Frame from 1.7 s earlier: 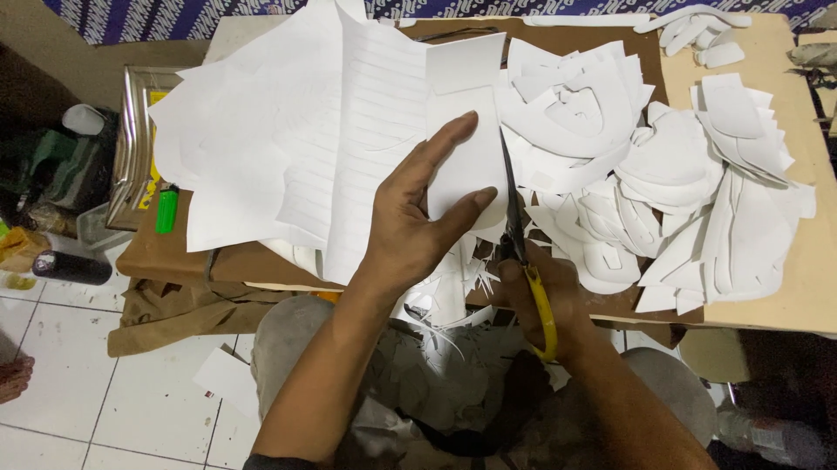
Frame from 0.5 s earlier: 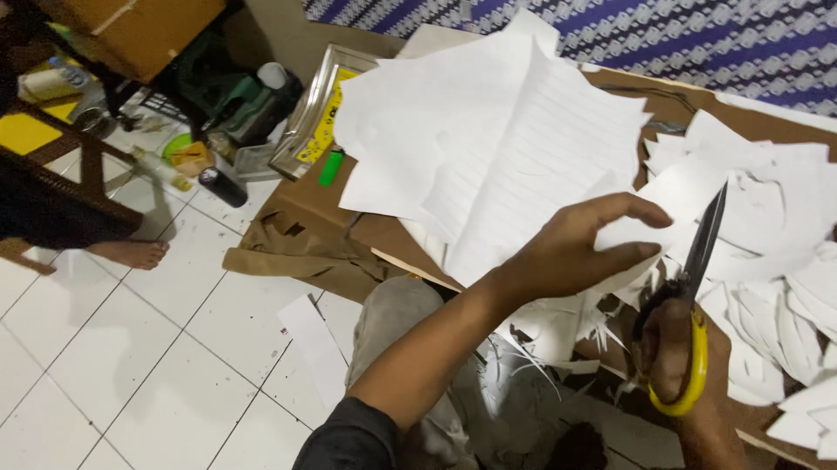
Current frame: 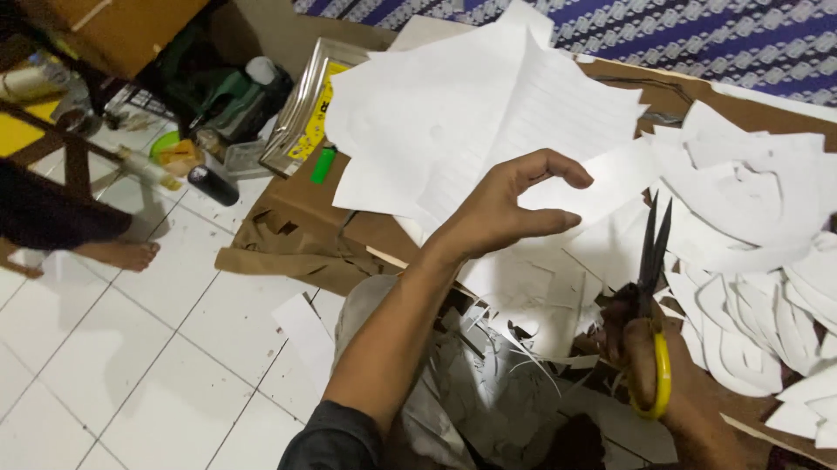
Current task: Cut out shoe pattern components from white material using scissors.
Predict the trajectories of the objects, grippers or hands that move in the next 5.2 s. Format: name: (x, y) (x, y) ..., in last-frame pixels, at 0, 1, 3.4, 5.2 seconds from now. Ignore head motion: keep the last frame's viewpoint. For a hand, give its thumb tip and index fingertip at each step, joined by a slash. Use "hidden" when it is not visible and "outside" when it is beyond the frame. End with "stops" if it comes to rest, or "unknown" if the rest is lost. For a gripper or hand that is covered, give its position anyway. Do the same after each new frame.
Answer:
yellow-handled scissors: (647, 303) (675, 238) (652, 246) (652, 246)
small white pattern piece: (591, 189) (572, 223) hidden hidden
left hand: (575, 219)/(583, 184) (534, 238)/(558, 215) (548, 305)/(560, 279) (549, 303)/(559, 278)
right hand: (635, 328)/(603, 319) (651, 268)/(703, 279) unknown

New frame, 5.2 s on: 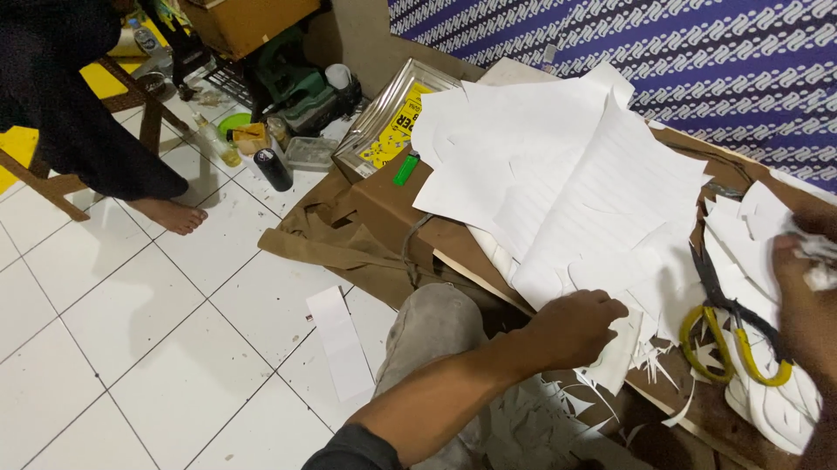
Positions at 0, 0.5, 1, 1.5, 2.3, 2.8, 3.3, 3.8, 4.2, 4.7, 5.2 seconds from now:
yellow-handled scissors: (718, 300) (717, 304) (733, 303) (778, 301) (775, 313) (682, 317) (700, 314) (696, 317) (696, 313) outside outside
small white pattern piece: hidden hidden (633, 271) (654, 239) (703, 247) (673, 195) (694, 226) (698, 228) (707, 231) (642, 200) (548, 219)
left hand: (611, 334)/(621, 314) (610, 303)/(622, 281) (611, 280)/(608, 247) (639, 246)/(635, 240) (705, 253)/(693, 242) (681, 209)/(649, 186) (705, 253)/(673, 220) (711, 257)/(680, 224) (715, 256)/(688, 223) (632, 212)/(619, 216) (561, 218)/(548, 193)
right hand: (754, 255)/(771, 234) (710, 327)/(741, 318) (709, 330)/(746, 334) (730, 312)/(738, 319) (734, 311)/(705, 306) (655, 326)/(632, 314) (660, 314)/(638, 313) (663, 319)/(638, 335) (660, 314)/(652, 334) (811, 329)/(752, 354) (823, 344)/(826, 364)

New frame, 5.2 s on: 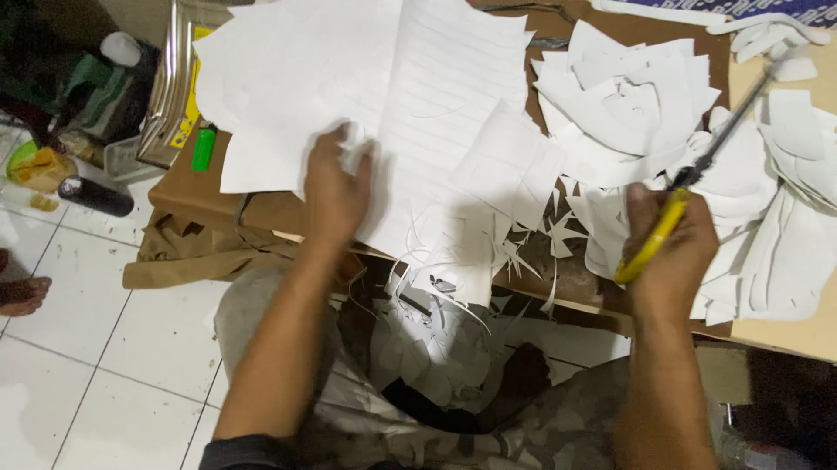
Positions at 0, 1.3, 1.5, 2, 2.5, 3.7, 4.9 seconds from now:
yellow-handled scissors: (685, 183) (560, 199) (519, 231) (532, 225) (533, 223) (527, 227) (552, 215)
white sheet with traced outlines: (504, 163) (504, 44) (486, 3) (530, 64) (526, 63) (528, 124) (547, 158)
left hand: (370, 147)/(348, 122) (493, 111)/(479, 43) (475, 81)/(452, 6) (511, 132)/(493, 67) (507, 132)/(488, 62) (508, 145)/(492, 66) (541, 167)/(547, 106)
right hand: (638, 187)/(644, 206) (529, 223)/(530, 228) (503, 250)/(491, 243) (513, 238)/(501, 235) (514, 235)/(515, 253) (504, 233)/(502, 256) (528, 226)/(522, 218)

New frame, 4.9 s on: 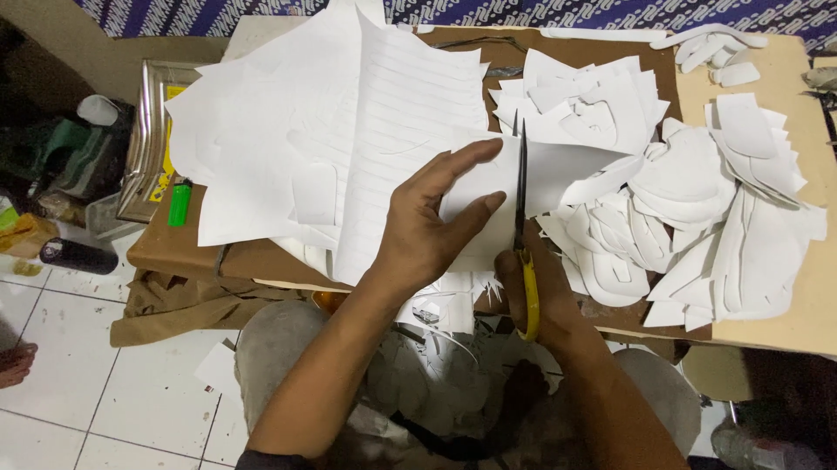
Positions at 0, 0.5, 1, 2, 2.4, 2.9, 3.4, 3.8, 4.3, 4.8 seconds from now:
yellow-handled scissors: (521, 239) (520, 242) (514, 236) (491, 257) (487, 254) (487, 254) (543, 221) (570, 221) (499, 252) (497, 258)
white sheet with traced outlines: (504, 189) (495, 186) (446, 182) (419, 235) (408, 238) (415, 235) (441, 188) (520, 197) (416, 126) (418, 128)
left hand: (499, 199)/(495, 142) (494, 194)/(489, 138) (459, 190)/(454, 161) (417, 244)/(447, 209) (412, 238)/(442, 208) (419, 235)/(452, 209) (441, 176)/(439, 146) (504, 230)/(466, 174) (467, 181)/(452, 130) (462, 189)/(441, 121)
right hand: (497, 252)/(494, 243) (496, 250)/(489, 253) (493, 255)/(487, 269) (482, 280)/(491, 290) (477, 278)/(490, 294) (479, 272)/(487, 282) (521, 234)/(496, 246) (525, 220)/(521, 235) (494, 244)/(477, 254) (482, 273)/(472, 252)

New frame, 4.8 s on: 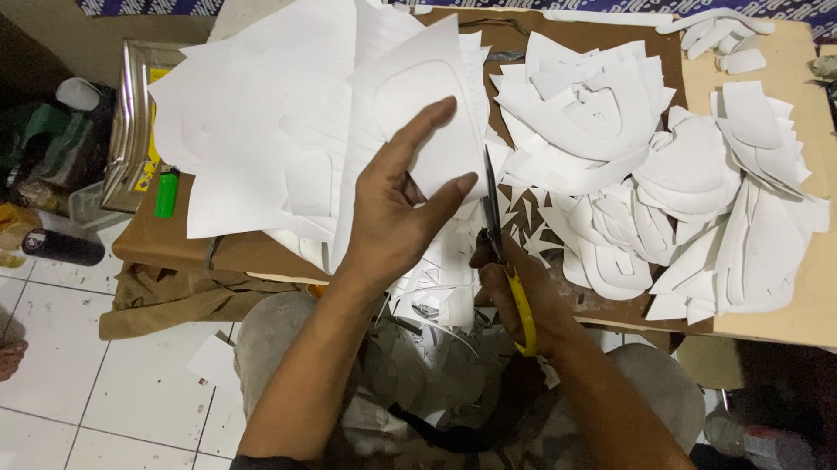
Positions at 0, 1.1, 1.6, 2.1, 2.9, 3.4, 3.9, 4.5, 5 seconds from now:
yellow-handled scissors: (500, 251) (513, 243) (511, 245) (537, 239) (548, 236) (551, 248) (550, 254) (546, 222) (512, 239)
white sheet with traced outlines: (421, 115) (465, 147) (459, 148) (497, 181) (492, 195) (476, 201) (456, 211) (507, 114) (441, 148)
left hand: (467, 180)/(445, 107) (490, 194)/(473, 124) (481, 185)/(466, 121) (510, 214)/(510, 157) (492, 229)/(514, 168) (469, 233)/(503, 172) (448, 237)/(487, 180) (498, 201)/(451, 130) (490, 172)/(460, 128)
right hand: (485, 267)/(473, 244) (503, 237)/(482, 251) (494, 257)/(493, 273) (519, 247)/(510, 247) (535, 253)/(524, 252) (537, 262)/(537, 270) (541, 277)/(545, 276) (528, 231)/(515, 252) (496, 247)/(491, 254)

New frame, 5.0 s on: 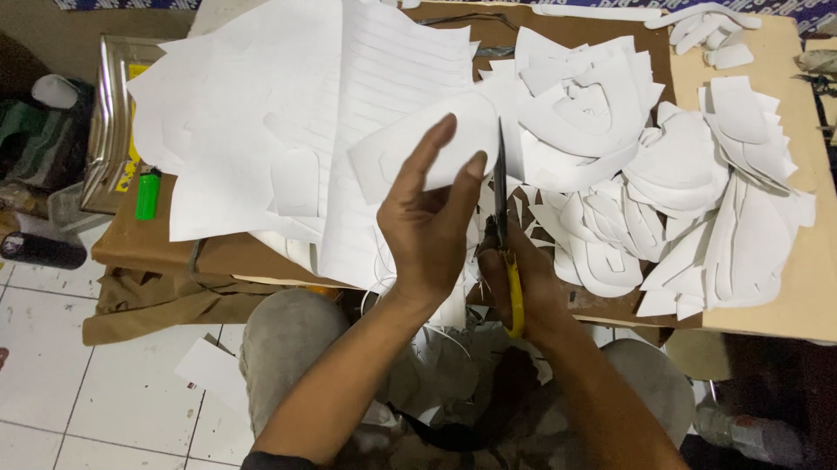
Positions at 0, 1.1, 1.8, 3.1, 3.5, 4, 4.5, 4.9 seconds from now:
yellow-handled scissors: (502, 238) (537, 221) (532, 229) (543, 239) (544, 242) (586, 204) (575, 208) (579, 209)
white sheet with traced outlines: (429, 146) (473, 162) (457, 161) (453, 131) (450, 125) (480, 193) (258, 149) (291, 179)
left hand: (479, 170)/(448, 126) (509, 197)/(499, 148) (500, 189)/(488, 156) (472, 186)/(460, 131) (462, 186)/(459, 131) (473, 214)/(476, 186) (266, 163)/(250, 151) (290, 184)/(253, 163)
right hand: (486, 246)/(481, 252) (514, 237)/(502, 226) (514, 242)/(500, 239) (529, 255)/(539, 266) (528, 256)/(540, 275) (568, 210)/(565, 240) (556, 211)/(552, 247) (560, 224)/(557, 247)

